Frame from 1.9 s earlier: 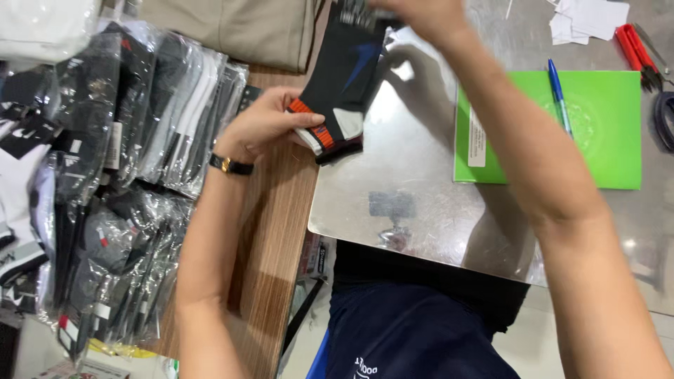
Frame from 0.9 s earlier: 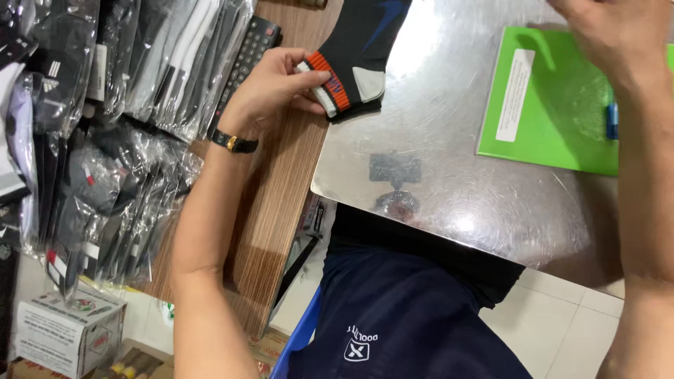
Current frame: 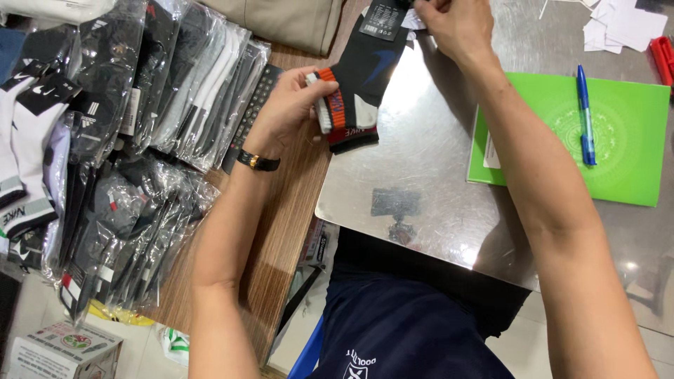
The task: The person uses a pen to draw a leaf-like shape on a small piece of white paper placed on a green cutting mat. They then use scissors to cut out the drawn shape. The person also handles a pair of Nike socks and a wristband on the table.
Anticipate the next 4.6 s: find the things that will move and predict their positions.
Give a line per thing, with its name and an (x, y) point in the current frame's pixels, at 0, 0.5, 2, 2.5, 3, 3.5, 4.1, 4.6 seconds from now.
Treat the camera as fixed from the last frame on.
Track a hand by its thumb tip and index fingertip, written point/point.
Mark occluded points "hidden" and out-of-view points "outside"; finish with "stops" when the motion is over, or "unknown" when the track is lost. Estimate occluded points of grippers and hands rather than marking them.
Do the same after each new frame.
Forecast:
black Nike sock bundle with orange cuff: (365, 69) (426, 102) (445, 132) (445, 134) (453, 121) (413, 102) (384, 93) (384, 93)
left hand: (331, 83)/(334, 85) (428, 139)/(424, 121) (457, 81)/(448, 83) (457, 90)/(449, 88) (460, 97)/(444, 47) (381, 145)/(378, 137) outside (463, 353)/(499, 360)
right hand: (419, 3)/(433, 11) (532, 18)/(527, 36) (486, 51)/(487, 53) (473, 50)/(484, 44) (471, 59)/(490, 42) unknown

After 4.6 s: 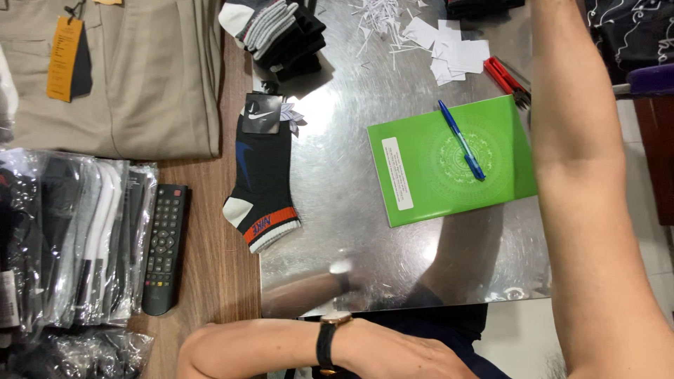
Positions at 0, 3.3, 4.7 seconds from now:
blue ballpoint pen: (461, 140) (461, 140) (500, 103)
left hand: outside (359, 200)/(334, 144) (396, 201)/(412, 164)
right hand: (445, 31)/(462, 20) (459, 43)/(461, 48) (462, 118)/(450, 124)

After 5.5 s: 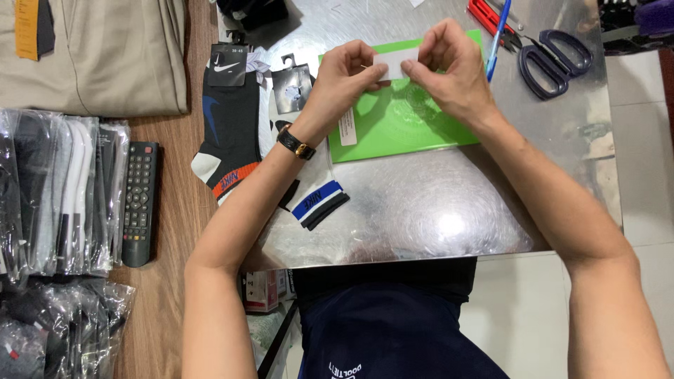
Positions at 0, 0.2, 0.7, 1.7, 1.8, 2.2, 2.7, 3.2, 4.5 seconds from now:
small piece of white paper: (395, 64) (389, 65) (390, 66) (391, 74) (389, 75) (387, 76) (396, 65) (393, 65) (401, 64)
left hand: (384, 68)/(381, 67) (383, 68)/(379, 55) (383, 78)/(386, 61) (378, 69)/(379, 72) (378, 68)/(378, 74) (379, 65)/(379, 77) (382, 61)/(386, 63) (390, 72)/(393, 58) (385, 66)/(390, 70)
right hand: (406, 65)/(418, 56) (405, 74)/(404, 65) (401, 75)/(400, 58) (404, 68)/(401, 65) (403, 70)/(401, 66) (400, 71)/(400, 67) (399, 79)/(409, 43) (409, 65)/(412, 49) (409, 64)/(405, 55)

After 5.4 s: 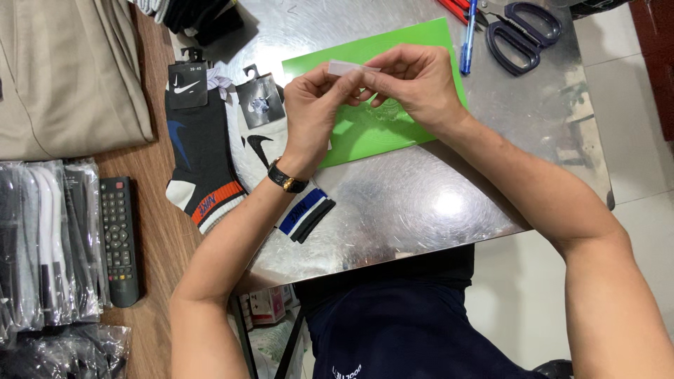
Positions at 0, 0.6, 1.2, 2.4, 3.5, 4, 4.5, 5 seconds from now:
small piece of white paper: (351, 69) (346, 76) (352, 90) (334, 58) (333, 8) (331, 10) (330, 14) (340, 23)
scissors with dark blue handles: (507, 26) (507, 26) (511, 44) (457, 44) (371, 61) (372, 64) stops
left hand: (355, 77)/(360, 74) (340, 73)/(341, 74) (351, 84)/(343, 87) (325, 48)/(311, 22) (321, 9)/outside (317, 11)/outside (318, 13)/outside (333, 24)/(329, 8)
right hand: (369, 77)/(365, 71) outside (507, 67)/(517, 42) (465, 66)/(437, 43) (364, 83)/(353, 84) (366, 86)/(361, 94) stops

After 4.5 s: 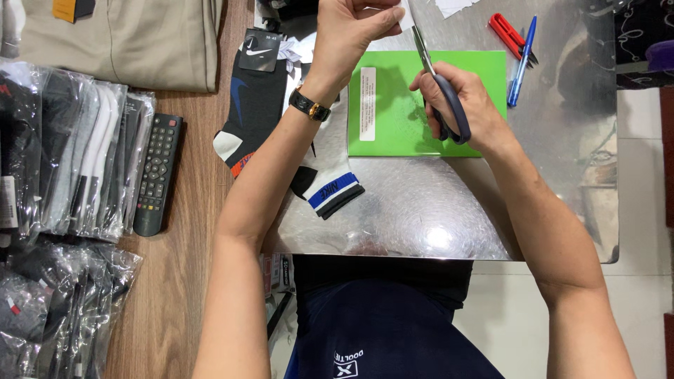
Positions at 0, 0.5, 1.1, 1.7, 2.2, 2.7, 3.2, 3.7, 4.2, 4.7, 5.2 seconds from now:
small piece of white paper: (403, 15) (410, 24) (411, 28) (414, 30) (414, 30) (412, 32) (406, 37) (401, 42) (402, 42) (416, 31) (416, 34)
scissors with dark blue handles: (430, 66) (431, 66) (433, 66) (437, 67) (432, 68) (433, 69) (440, 70) (447, 72) (455, 69) (437, 70) (439, 72)
left hand: (394, 11)/outside (404, 23)/(403, 11) (406, 30)/(406, 16) (405, 15)/(410, 21) (404, 15)/(410, 21) (402, 17)/(407, 25) (398, 20)/(403, 27) (400, 25)/(403, 32) (398, 27)/(403, 31) (400, 19)/(404, 23) (402, 22)/(403, 31)
right hand: (420, 79)/(413, 92) (422, 79)/(414, 91) (423, 77)/(419, 92) (425, 77)/(416, 82) (415, 82)/(415, 85) (417, 82)/(417, 88) (427, 85)/(424, 90) (437, 90)/(435, 93) (444, 83)/(438, 87) (428, 84)/(417, 88) (426, 86)/(422, 92)

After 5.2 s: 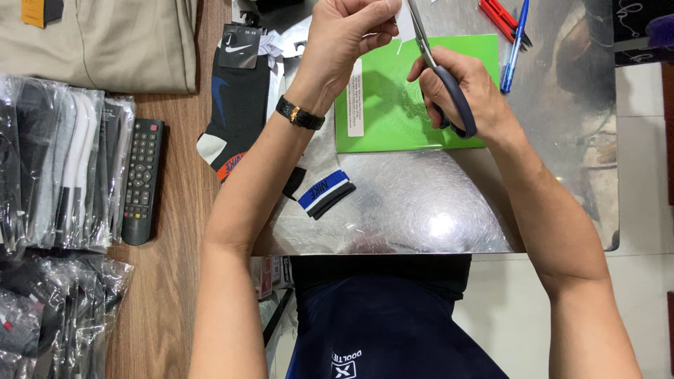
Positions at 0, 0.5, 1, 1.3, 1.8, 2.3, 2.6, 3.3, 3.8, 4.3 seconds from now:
small piece of white paper: (404, 19) (398, 23) (389, 26) (388, 28) (401, 22) (438, 52) (413, 24) outside outside outside
scissors with dark blue handles: (430, 60) (435, 62) (438, 62) (440, 62) (468, 37) (487, 34) (469, 39) (419, 62) stops
left hand: (389, 6)/(391, 16) (388, 5)/(390, 16) (384, 7)/(388, 15) (384, 8)/(388, 18) (398, 24)/(402, 19) (428, 64)/(431, 45) (410, 31)/(408, 14) outside outside outside
right hand: (416, 75)/(412, 81) (422, 77)/(419, 84) (429, 79)/(426, 84) (431, 80)/(430, 86) (481, 30)/(439, 48) (445, 50)/(469, 24) (453, 37)/(444, 35) (406, 73)/(399, 75) (404, 74)/(403, 76) (405, 76)/(405, 80)

